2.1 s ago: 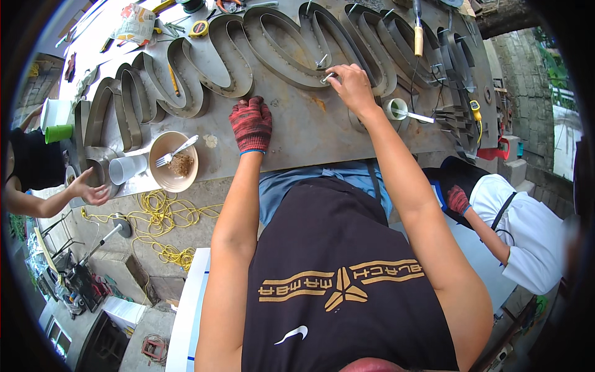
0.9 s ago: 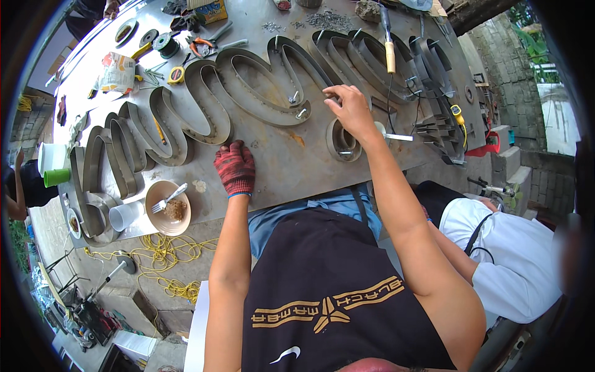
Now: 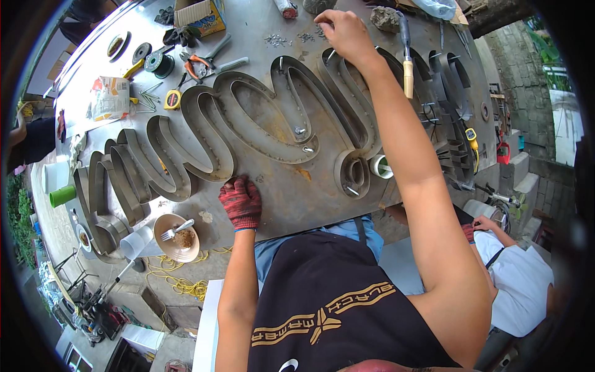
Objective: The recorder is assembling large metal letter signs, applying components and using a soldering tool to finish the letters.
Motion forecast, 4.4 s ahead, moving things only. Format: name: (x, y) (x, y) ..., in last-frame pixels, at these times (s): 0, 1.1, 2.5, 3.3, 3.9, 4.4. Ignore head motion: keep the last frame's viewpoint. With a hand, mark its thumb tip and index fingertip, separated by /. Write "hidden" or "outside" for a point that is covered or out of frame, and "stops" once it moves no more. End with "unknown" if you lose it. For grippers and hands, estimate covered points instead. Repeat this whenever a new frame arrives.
right hand: (322, 24)/(318, 19) (334, 41)/(330, 31) (329, 34)/(324, 31) (321, 51)/(320, 46) (319, 46)/(318, 41) (317, 45)/(317, 41)

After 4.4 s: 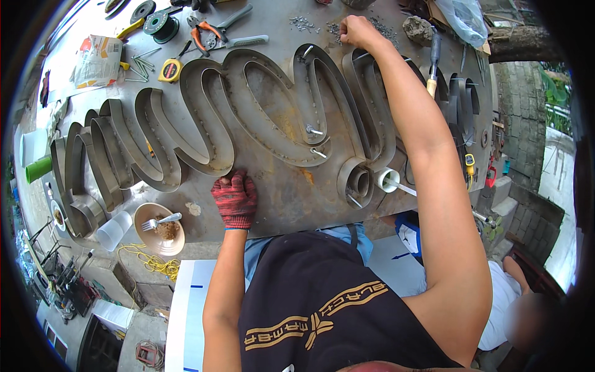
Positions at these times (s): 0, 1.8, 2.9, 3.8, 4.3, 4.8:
thin flat metal applicator strip: (403, 187) (403, 187) (403, 187) (403, 187) (404, 185) (412, 201)
right hand: (344, 37)/(344, 32) (331, 143)/(330, 137) (329, 145)/(323, 138) (446, 198)/(450, 192) (406, 175)/(404, 170) (412, 191)/(412, 185)

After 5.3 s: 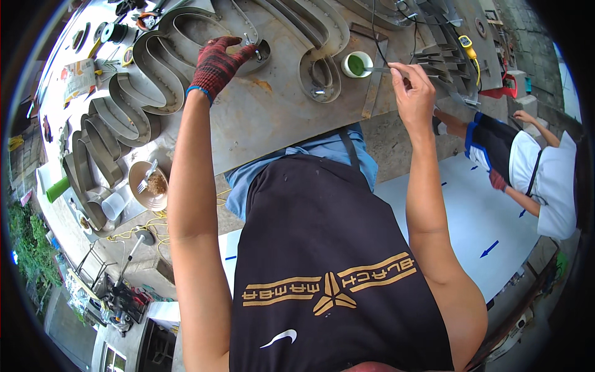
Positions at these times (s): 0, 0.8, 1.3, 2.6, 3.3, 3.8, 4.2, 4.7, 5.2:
thin flat metal applicator strip: (382, 70) (280, 39) (274, 38) (270, 40) (271, 42) (264, 43) (263, 43) (266, 41) (279, 34)
right hand: (395, 70)/(394, 63) (281, 31)/(282, 30) (273, 34)/(274, 32) (270, 36)/(272, 34) (276, 32)/(278, 30) (269, 34)/(272, 32) (269, 34)/(272, 32) (276, 30)/(279, 27) (318, 18)/(320, 13)

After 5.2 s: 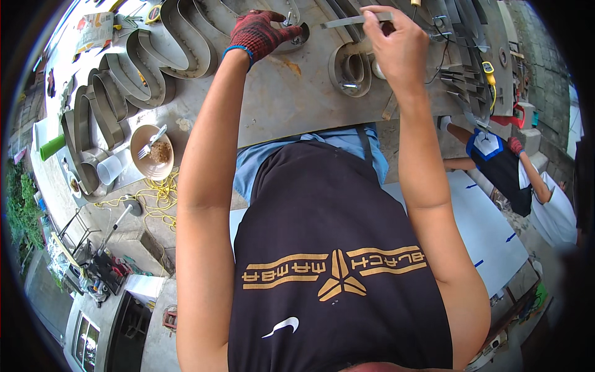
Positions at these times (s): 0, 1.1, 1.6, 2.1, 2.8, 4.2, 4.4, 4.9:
thin flat metal applicator strip: (355, 20) (407, 74) stops
left hand: (301, 32)/(279, 17) (200, 76)/(192, 74) (201, 83)/(192, 78) (206, 81)/(201, 78) (209, 79)/(204, 78) (212, 95)/(205, 93) stops
right hand: (371, 15)/(372, 11) (413, 70)/(412, 69) (434, 76)/(435, 75) (267, 124)/(266, 117) (255, 122)/(251, 118) outside outside outside

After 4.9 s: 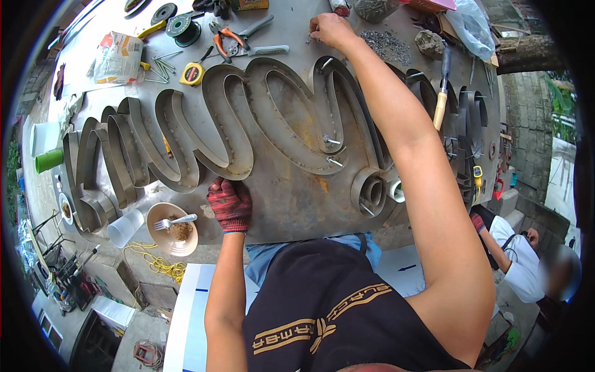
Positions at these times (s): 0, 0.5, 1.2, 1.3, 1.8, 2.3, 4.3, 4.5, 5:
thin flat metal applicator strip: (414, 198) (414, 198) (414, 198) (414, 198) (414, 198) (414, 198) (424, 203) (372, 185) (336, 161)
left hand: (239, 185)/(232, 181) (240, 182)/(233, 176) (239, 177)/(232, 173) stops
right hand: (312, 34)/(314, 29) (327, 17)/(328, 12) (344, 125)/(342, 117) (338, 139)/(336, 133) (330, 158)/(326, 157) (343, 148)/(335, 145) (429, 208)/(430, 203) (377, 190)/(377, 185) (330, 164)/(331, 159)

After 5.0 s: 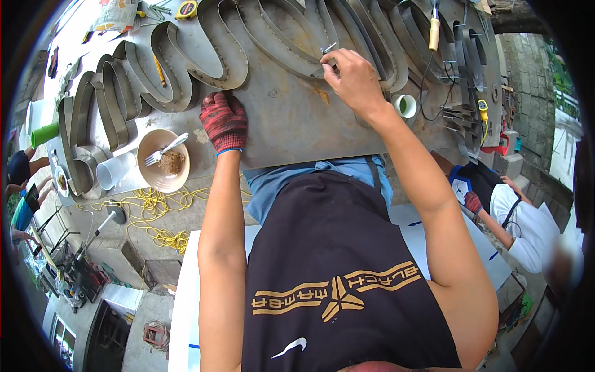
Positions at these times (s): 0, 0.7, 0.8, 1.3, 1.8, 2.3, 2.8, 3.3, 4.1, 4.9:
thin flat metal applicator strip: (334, 67) (340, 66) (339, 67) (342, 61) (353, 56) (392, 75) (372, 94) (347, 81) stops
left hand: (233, 99)/(226, 96) (233, 99)/(226, 96) (233, 99)/(226, 96) (233, 98)/(227, 95) (233, 98)/(227, 94) (338, 49)/(333, 33) (344, 61)/(333, 26) (342, 63)/(332, 33) stops
right hand: (327, 67)/(328, 63) (334, 64)/(333, 60) (333, 65)/(332, 61) (337, 61)/(337, 57) (348, 59)/(348, 54) (402, 79)/(402, 73) (380, 101)/(382, 92) (347, 84)/(346, 76) (342, 78)/(339, 70) (341, 82)/(338, 74)

